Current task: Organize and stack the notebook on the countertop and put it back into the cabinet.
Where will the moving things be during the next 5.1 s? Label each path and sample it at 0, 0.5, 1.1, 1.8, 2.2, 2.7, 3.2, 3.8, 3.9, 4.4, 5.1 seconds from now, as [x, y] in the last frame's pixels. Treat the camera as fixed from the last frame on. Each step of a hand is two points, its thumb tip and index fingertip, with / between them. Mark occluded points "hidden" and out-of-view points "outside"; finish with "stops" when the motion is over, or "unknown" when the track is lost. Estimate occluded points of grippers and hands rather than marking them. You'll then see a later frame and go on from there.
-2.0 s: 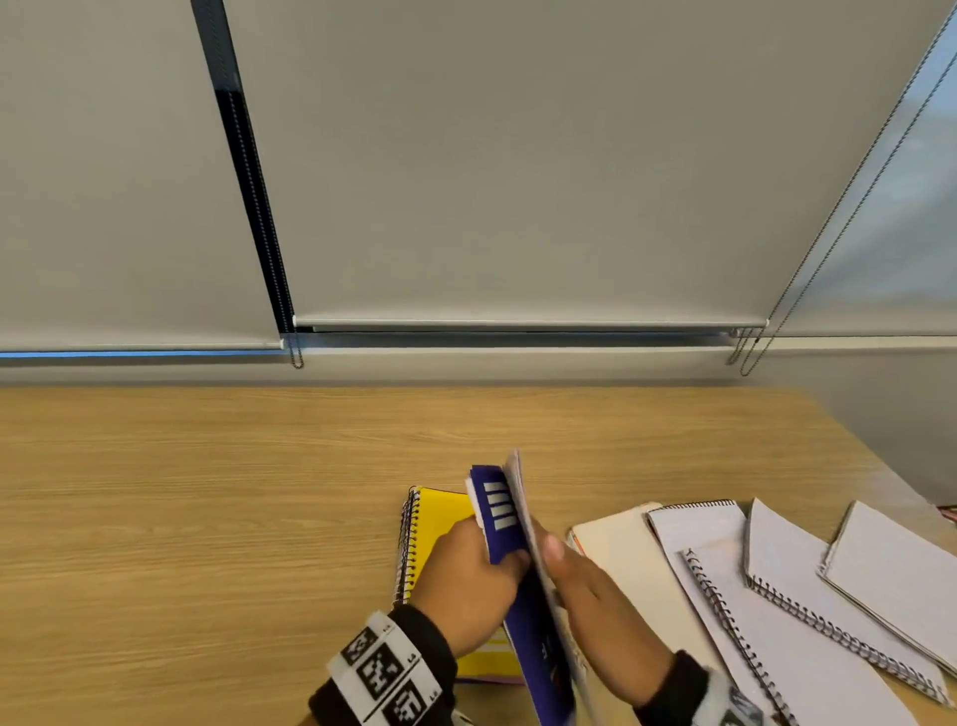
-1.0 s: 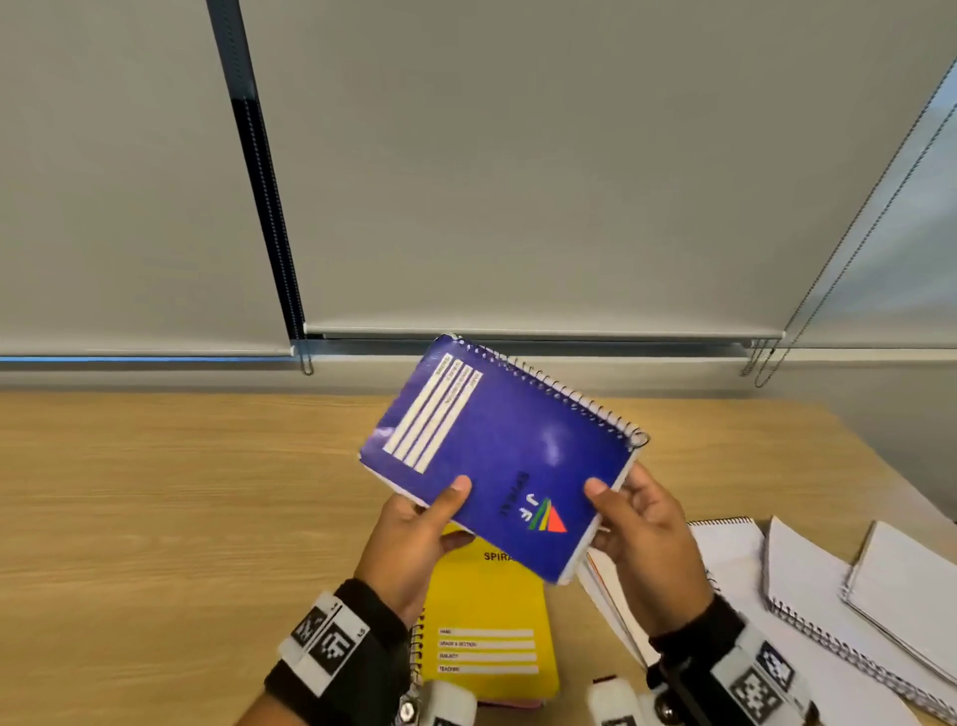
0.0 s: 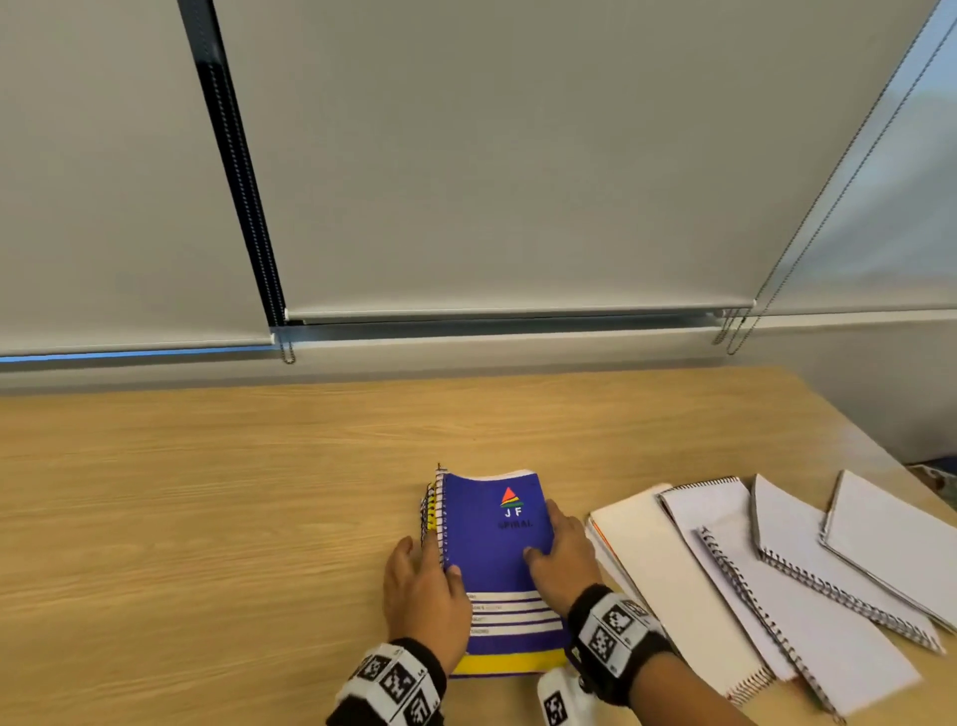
pink spiral notebook: [808, 629] [808, 629] [828, 597] [871, 528] [816, 592] [788, 594] [797, 553] [901, 688] [926, 672] [615, 540] [597, 579]
left hand: [452, 558]/[436, 522] [461, 583]/[432, 534] [684, 574]/[686, 539] [754, 544]/[749, 524] [690, 514]/[702, 502] [714, 531]/[687, 509] [633, 513]/[642, 481] [689, 525]/[708, 509] [726, 522]/[704, 444] [493, 540]/[491, 519] [501, 571]/[466, 516]
right hand: [525, 550]/[531, 501] [529, 558]/[539, 513] [758, 595]/[752, 581] [871, 493]/[852, 438] [749, 520]/[731, 473] [705, 537]/[671, 504] [745, 494]/[732, 485] [716, 475]/[638, 503] [778, 483]/[645, 489] [603, 532]/[612, 507] [650, 559]/[671, 516]

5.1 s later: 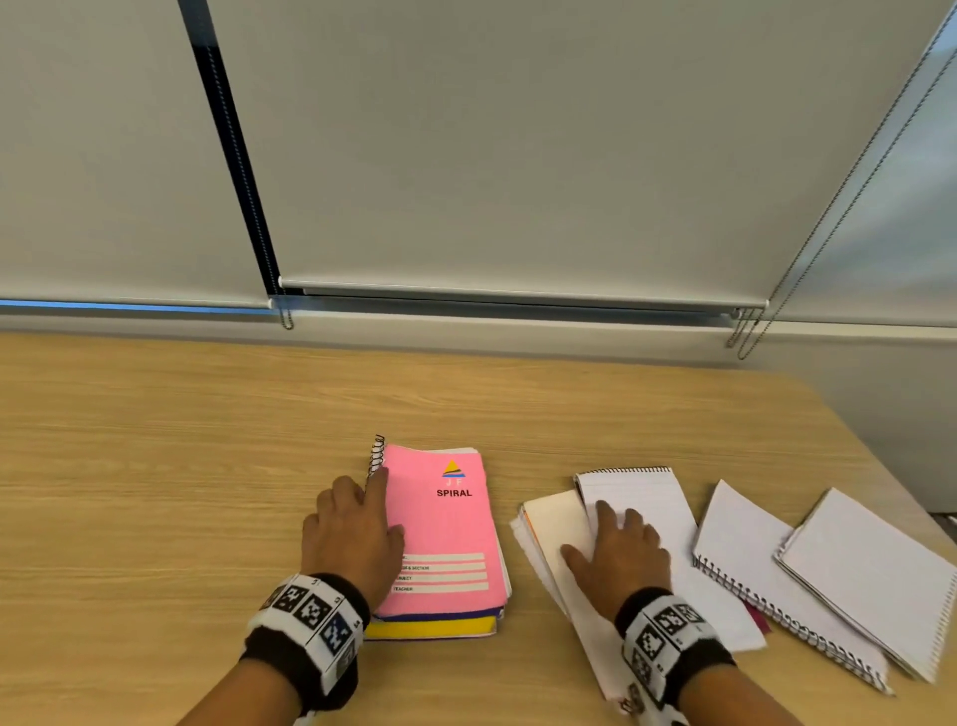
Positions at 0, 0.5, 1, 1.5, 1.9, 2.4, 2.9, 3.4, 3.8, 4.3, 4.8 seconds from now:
maroon steno pad: [665, 539] [648, 522] [627, 547] [622, 548] [564, 600] [588, 456] [346, 474] [261, 594] [241, 591] stops
orange steno pad: [568, 561] [568, 561] [568, 561] [568, 561] [568, 561] [568, 561] [568, 561] [568, 561] [581, 588] [610, 574] [722, 475]
left hand: [402, 526]/[381, 472] [512, 508]/[508, 475] [547, 495]/[544, 476] [591, 519]/[575, 530] [574, 456]/[554, 478] [636, 650]/[589, 457] [317, 461]/[323, 426] [221, 548]/[198, 527] [353, 496]/[350, 461] [551, 555]/[567, 528] [632, 469]/[619, 424]
right hand: [565, 542]/[601, 505] [587, 546]/[613, 531] [649, 550]/[632, 550] [681, 417]/[692, 381] [622, 497]/[612, 485] [659, 374]/[632, 360] [386, 404]/[364, 363] [543, 519]/[554, 501] [555, 611]/[586, 554] [646, 547]/[647, 558] [855, 354]/[843, 355]

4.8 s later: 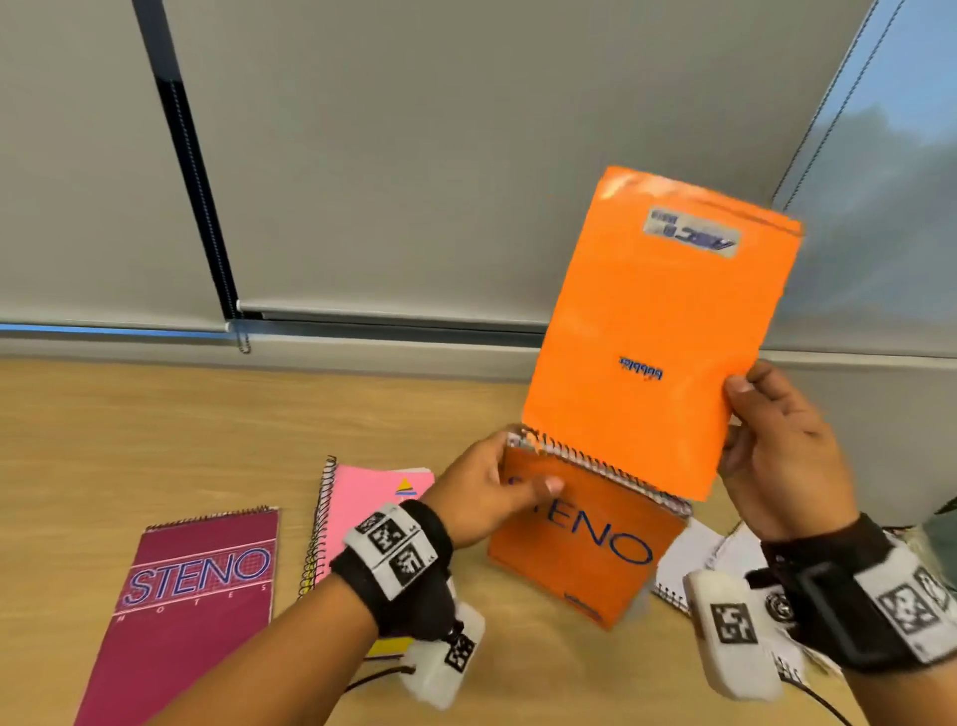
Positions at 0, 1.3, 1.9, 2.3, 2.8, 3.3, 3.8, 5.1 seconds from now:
orange steno pad: [613, 472] [146, 636] [183, 621] [191, 720] stops
light blue spiral notebook: [691, 566] [691, 566] [691, 566] [691, 566] [684, 540] [597, 556] [511, 550] [342, 560]
left hand: [561, 478]/[553, 438] [99, 627]/[123, 592] [121, 626]/[140, 606] [423, 522]/[437, 509] [582, 598]/[593, 589] [501, 472]/[549, 488] [481, 501]/[486, 515] [361, 497]/[391, 438]
right hand: [736, 371]/[725, 372] [225, 630]/[243, 564] [208, 641]/[257, 571] [511, 523]/[524, 486] [698, 593]/[687, 566] [637, 521]/[613, 494] [530, 519]/[510, 487] [380, 511]/[412, 507]

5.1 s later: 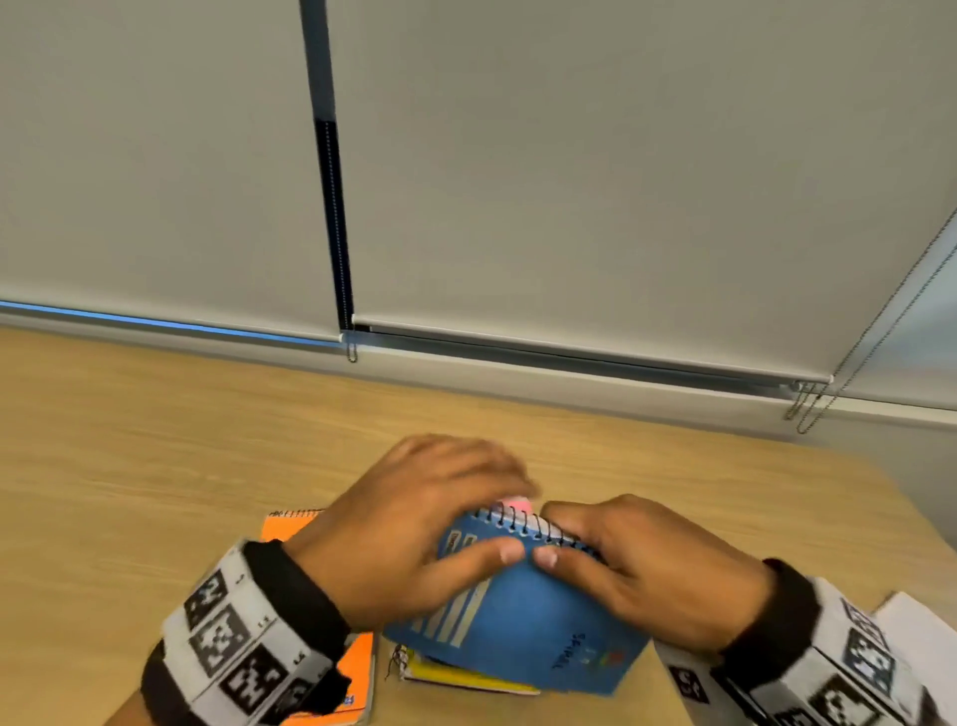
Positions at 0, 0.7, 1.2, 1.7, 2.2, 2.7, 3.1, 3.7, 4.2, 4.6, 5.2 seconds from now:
light blue spiral notebook: [523, 606] [361, 567] [306, 602] [317, 604] stops
green notebook: [920, 636] [920, 636] [920, 636] outside [809, 690] [813, 668] [782, 666] [713, 671] [694, 658] [731, 680] [716, 684]
left hand: [519, 536]/[543, 477] [283, 567]/[294, 574] [243, 614]/[245, 634] [307, 632]/[274, 599] [623, 656]/[624, 631] [654, 695]/[649, 662] [685, 640]/[663, 577] [694, 595]/[644, 550] [651, 587]/[646, 559] [656, 640]/[694, 585] [671, 634]/[667, 663]
right hand: [529, 551]/[554, 549] [425, 444]/[406, 417] [537, 469]/[520, 456] [788, 603]/[854, 605] outside/[655, 655] outside/[803, 716] outside outside outside [679, 672]/[683, 612] [696, 691]/outside

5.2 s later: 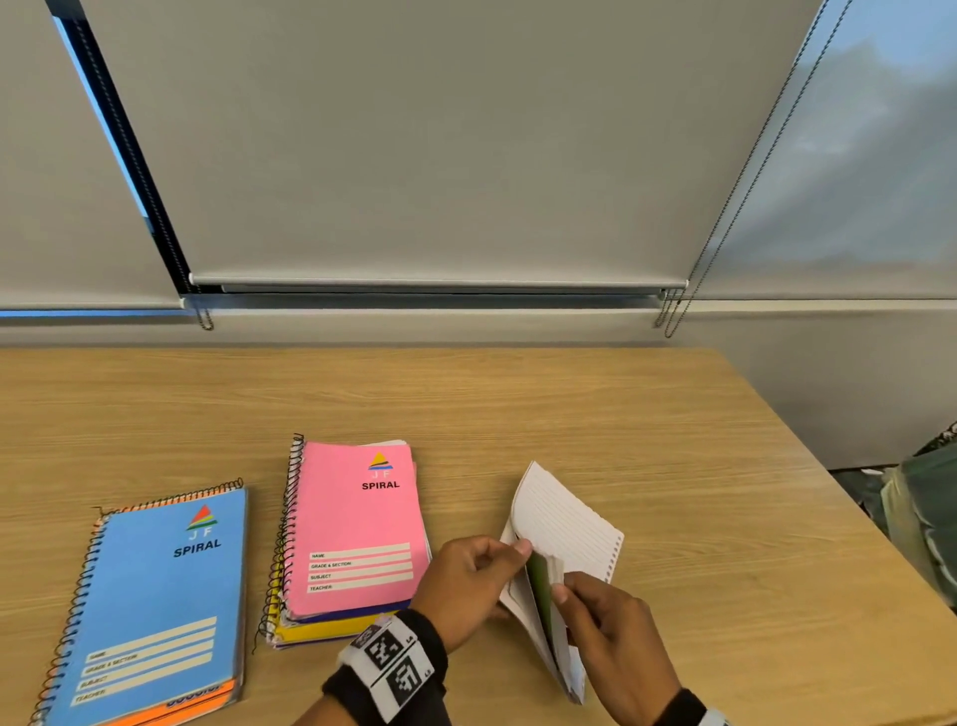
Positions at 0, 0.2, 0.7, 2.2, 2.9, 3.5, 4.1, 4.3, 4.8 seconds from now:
green notebook: [559, 576] [557, 572] [556, 565] [596, 533] [649, 463] hidden outside outside outside
left hand: [528, 540]/[530, 566] [503, 551]/[516, 565] [508, 566]/[511, 578] [556, 564]/[543, 574] [506, 435]/[522, 432] [314, 495]/[339, 473] [110, 624]/[73, 607] [120, 623]/[61, 596] [321, 518]/[283, 509]
right hand: [551, 585]/[561, 624] [570, 579]/[572, 608] [572, 585]/[566, 590] [561, 553]/[555, 536] [530, 625]/[599, 516] [345, 626]/[298, 532] [176, 652]/[213, 577] [132, 635]/[203, 533] [372, 525]/[409, 504]

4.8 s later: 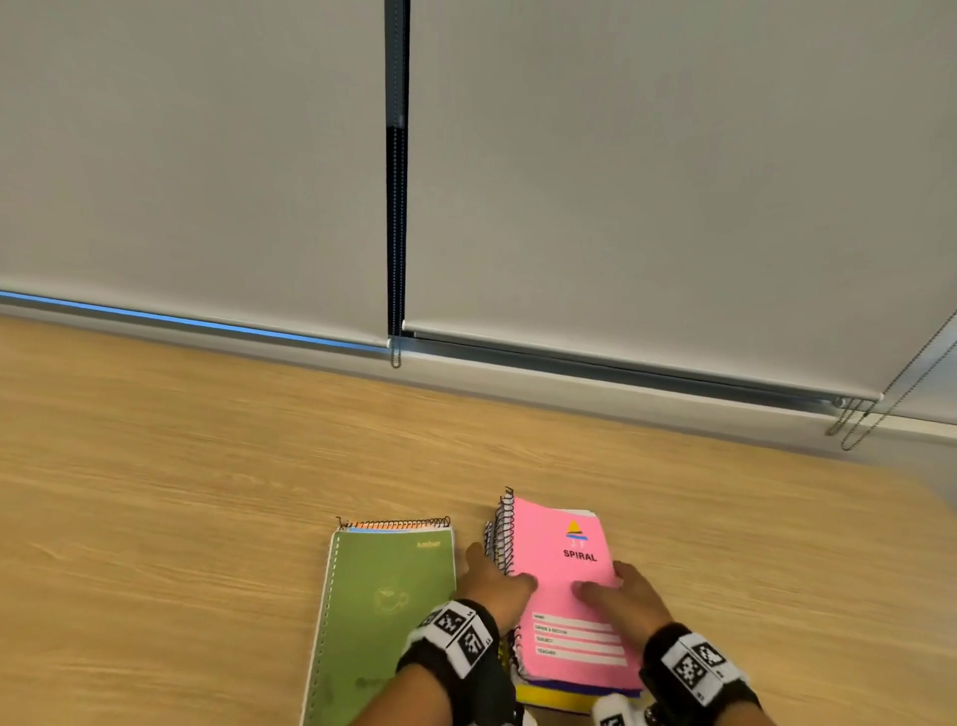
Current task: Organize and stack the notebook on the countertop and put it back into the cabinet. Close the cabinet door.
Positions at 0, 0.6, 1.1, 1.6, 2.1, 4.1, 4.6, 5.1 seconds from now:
dark blue spiral notebook: [576, 687] [496, 701] outside outside hidden hidden hidden hidden
yellow spiral notebook: [556, 699] [474, 714] outside outside outside hidden outside outside
pink spiral notebook: [568, 591] [492, 578] [395, 618] outside outside outside stops
left hand: [540, 577]/[488, 556] [470, 576]/[455, 555] [373, 596]/[324, 579] outside outside unknown
right hand: [569, 593]/[595, 579] [505, 570]/[510, 544] [402, 599]/[430, 586] outside outside unknown

